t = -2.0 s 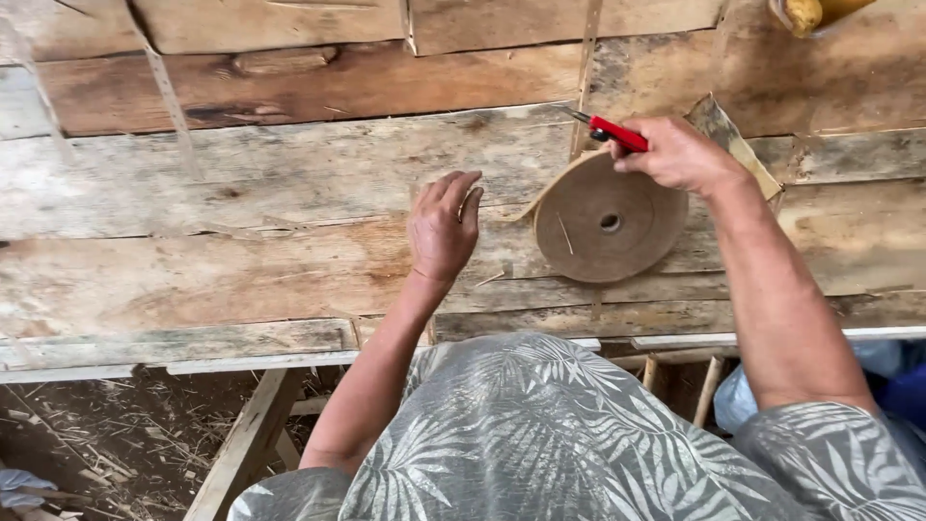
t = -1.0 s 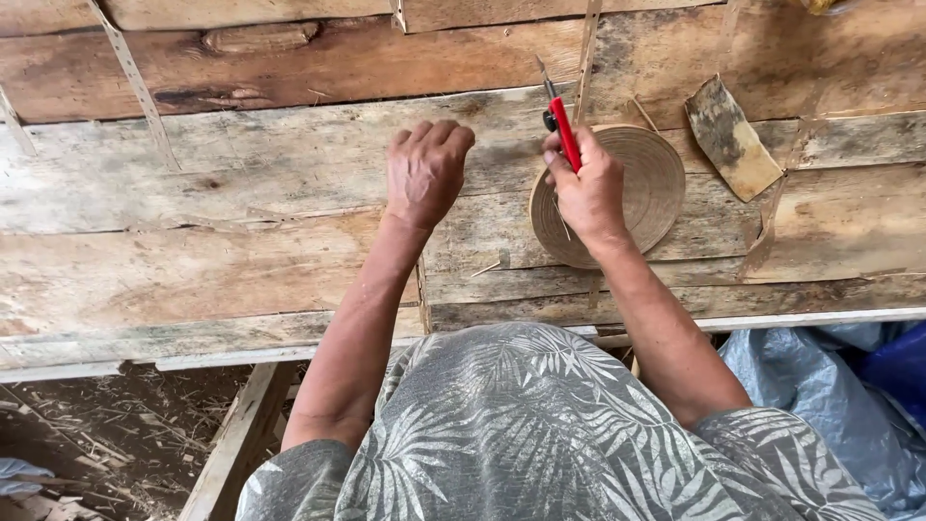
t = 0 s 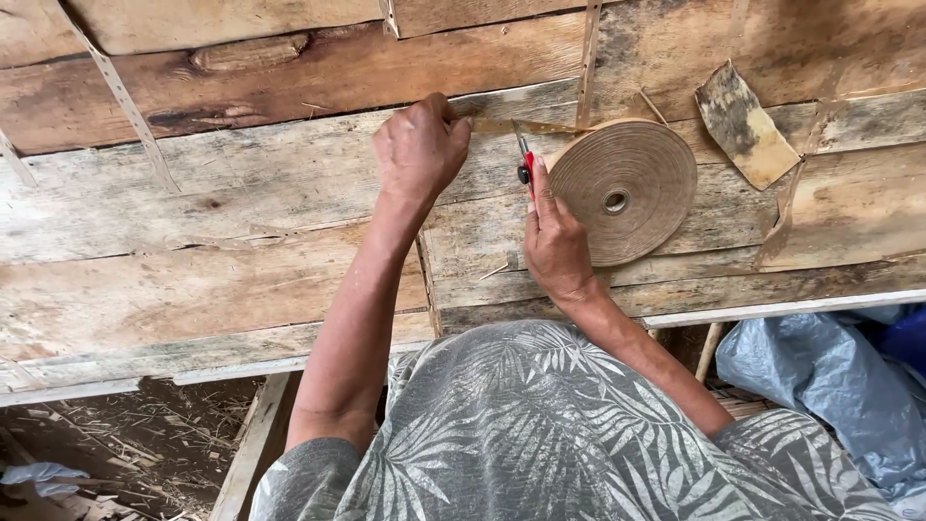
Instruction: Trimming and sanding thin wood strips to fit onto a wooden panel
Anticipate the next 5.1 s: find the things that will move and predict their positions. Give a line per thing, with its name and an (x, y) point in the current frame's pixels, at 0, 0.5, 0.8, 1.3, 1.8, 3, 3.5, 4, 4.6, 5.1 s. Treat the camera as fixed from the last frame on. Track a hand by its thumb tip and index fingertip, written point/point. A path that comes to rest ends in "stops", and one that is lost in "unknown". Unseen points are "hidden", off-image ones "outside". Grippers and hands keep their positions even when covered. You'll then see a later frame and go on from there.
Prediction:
red utility knife: (528, 169) (523, 166) (524, 170) (524, 219) (508, 211) stops
short piece of perforated tape: hidden hidden hidden hidden hidden (339, 307) (351, 333) (415, 301) (425, 259) hidden
cup with yellow sponge: outside outside outside outside outside (528, 186) (449, 237) stops
left hand: (464, 116)/(449, 124) (499, 110)/(489, 121) (509, 113)/(491, 124) (485, 127)/(481, 117) (457, 123)/(474, 113) (342, 319)/(340, 309) (346, 346)/(346, 328) (398, 312)/(406, 299) (406, 283)/(411, 262) (437, 241)/(433, 197)
right hand: (534, 209)/(543, 166) (527, 212)/(536, 167) (528, 219)/(535, 177) (527, 251)/(532, 208) (788, 44)/outside (572, 183)/(571, 182) (480, 262)/(477, 249) (427, 294)/(422, 280) (440, 247)/(441, 239) (440, 242)/(441, 240)

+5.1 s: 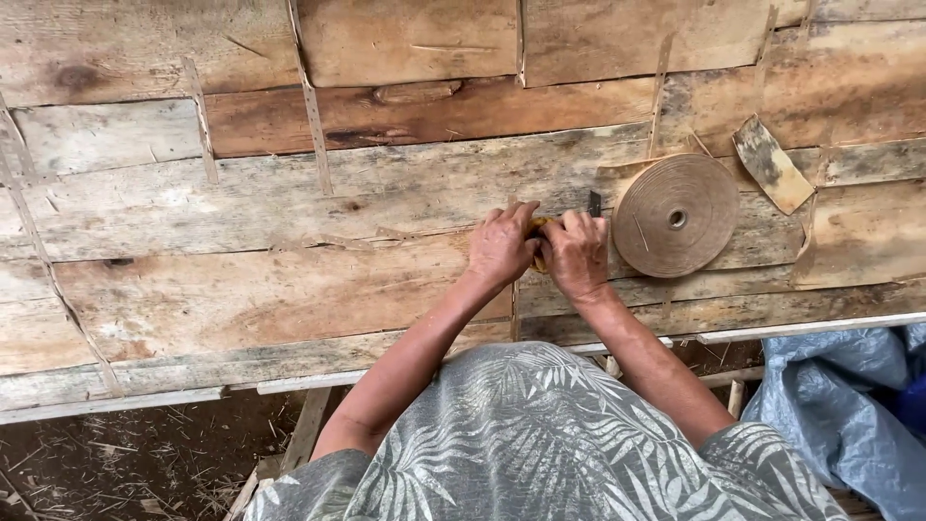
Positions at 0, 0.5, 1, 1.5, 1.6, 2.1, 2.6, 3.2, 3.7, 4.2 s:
short piece of perforated tape: hidden hidden hidden hidden (550, 217) (580, 178) (547, 220) (545, 151) (542, 136) (575, 125)
left hand: (537, 245)/(537, 207) (532, 244)/(541, 216) (537, 236)/(540, 215) (539, 234)/(539, 217) (540, 233)/(540, 217) (574, 224)/(557, 184) (526, 219)/(525, 208) (457, 161)/(457, 140) (474, 169)/(471, 140) (456, 166)/(445, 140)
right hand: (543, 243)/(548, 238) (541, 240)/(548, 239) (551, 231)/(558, 230) (562, 213)/(567, 212) (568, 209)/(572, 210) (604, 183)/(612, 178) (562, 218)/(568, 213) (571, 159)/(579, 161) (567, 139)/(572, 140) (596, 132)/(600, 132)

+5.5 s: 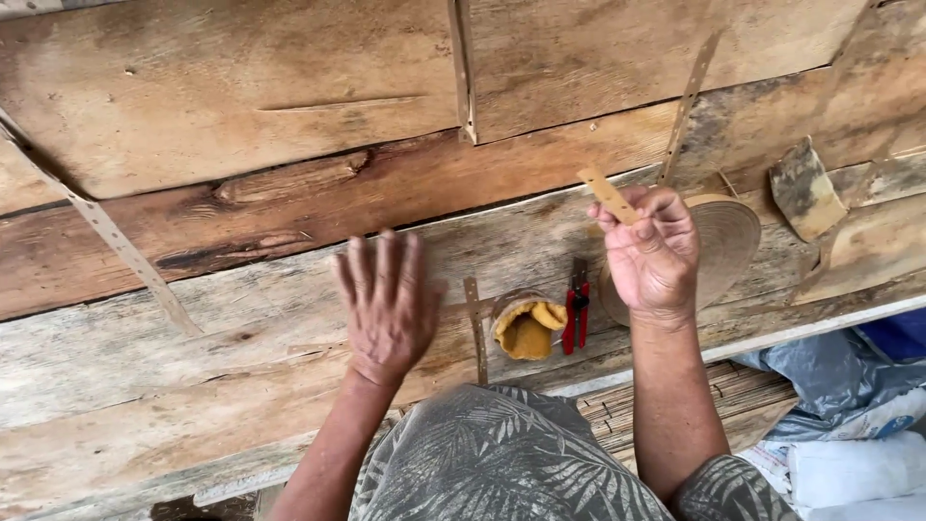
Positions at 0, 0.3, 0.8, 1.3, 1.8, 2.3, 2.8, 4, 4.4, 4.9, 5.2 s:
short piece of perforated tape: (609, 197) (587, 198) (566, 213) (553, 210) (546, 211) (542, 215) (533, 216) (540, 185) (421, 258) (401, 278) (397, 228)
left hand: (447, 285)/(426, 240) (431, 270)/(383, 217) (438, 320)/(437, 284) (440, 223)/(371, 169) (383, 246)/(341, 223) (425, 271)/(382, 232) (355, 271)/(320, 244) (410, 263)/(405, 220) (363, 246)/(331, 219) (371, 228)/(288, 198) (368, 233)/(342, 222)
right hand: (643, 222)/(644, 216) (619, 234)/(626, 229) (600, 241)/(610, 235) (592, 241)/(600, 231) (585, 242)/(592, 232) (580, 246)/(586, 236) (569, 244)/(575, 233) (576, 213)/(581, 207) (470, 262)/(477, 260) (437, 259)/(442, 259) (436, 215)/(442, 217)

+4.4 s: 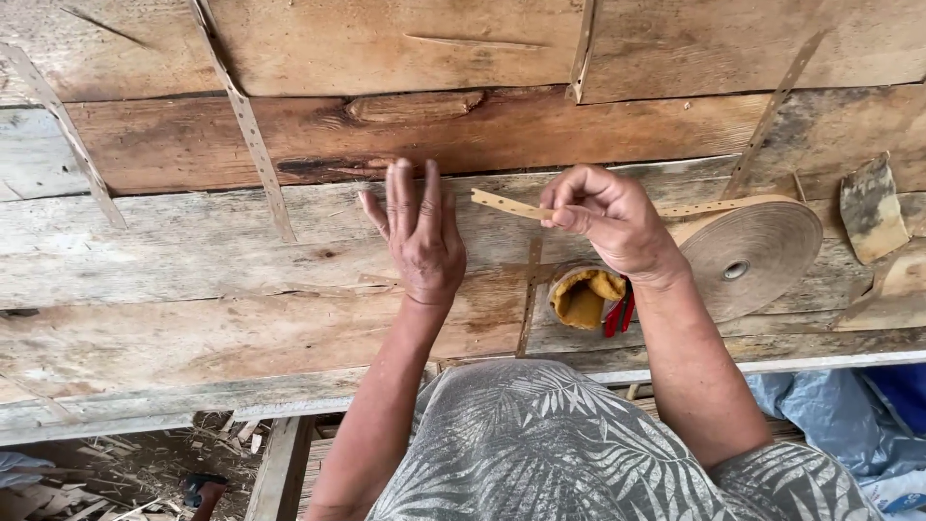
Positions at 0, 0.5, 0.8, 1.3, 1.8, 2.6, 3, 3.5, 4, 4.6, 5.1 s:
short piece of perforated tape: (511, 205) (490, 227) (488, 184) (498, 175) (504, 169) (509, 166) hidden hidden hidden (496, 158) (509, 152)
left hand: (448, 195)/(430, 163) (459, 180)/(399, 136) (454, 184)/(437, 168) (457, 182)/(459, 172) (448, 192)/(485, 167) (453, 199)/(485, 166) (469, 199)/(487, 171) (474, 204)/(484, 180) (467, 205)/(475, 180) (459, 206)/(474, 184) (457, 207)/(470, 184)
right hand: (556, 214)/(561, 214) (522, 211)/(526, 212) (523, 175)/(527, 178) (531, 170)/(531, 173) (525, 169)/(532, 177) (529, 169)/(559, 166) (509, 219)/(495, 180) (502, 225)/(484, 185) (510, 228)/(491, 183) (524, 229)/(506, 179) (541, 182)/(552, 129)

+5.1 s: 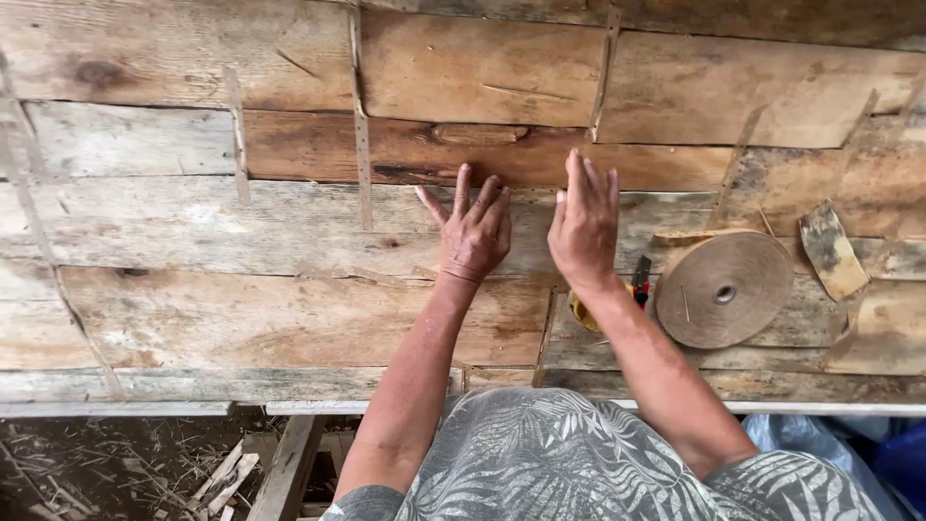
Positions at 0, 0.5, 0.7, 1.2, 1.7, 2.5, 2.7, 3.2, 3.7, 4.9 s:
long thin wood splinter: (527, 93) (524, 88) (524, 80) (711, 322) (692, 419) hidden hidden hidden hidden hidden
left hand: (499, 208)/(511, 189) (498, 203)/(503, 180) (498, 204)/(502, 179) (508, 215)/(518, 189) (569, 229)/(562, 186) (549, 235)/(534, 189) (549, 232)/(529, 187) (550, 228)/(542, 186) (514, 223)/(503, 185) (494, 291)/(473, 259)
right hand: (565, 192)/(576, 148) (549, 95)/(554, 74) (560, 94)/(555, 76) (717, 343)/(714, 333) (692, 445)/(693, 429) (761, 413)/(774, 403) (764, 405)/(781, 394) (758, 372)/(774, 354) (556, 234)/(548, 200) (643, 387)/(665, 368)

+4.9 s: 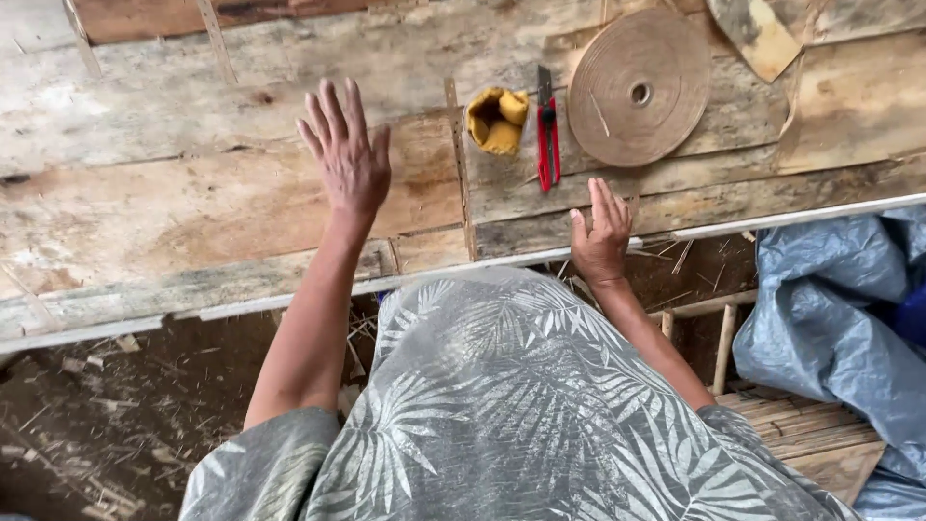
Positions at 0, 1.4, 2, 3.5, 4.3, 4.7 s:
small pale wood splinter: (532, 179) (539, 175) (537, 182) (544, 127) hidden hidden
left hand: (387, 124)/(351, 83) (532, 185)/(523, 187) (540, 187)/(529, 190) (542, 134)/(541, 135) (412, 250)/(406, 255) (397, 322)/(401, 331)
right hand: (576, 211)/(592, 180) (582, 149)/(589, 132) (598, 122)/(600, 109) (601, 128)/(597, 118) (608, 231)/(602, 233) (739, 9)/outside

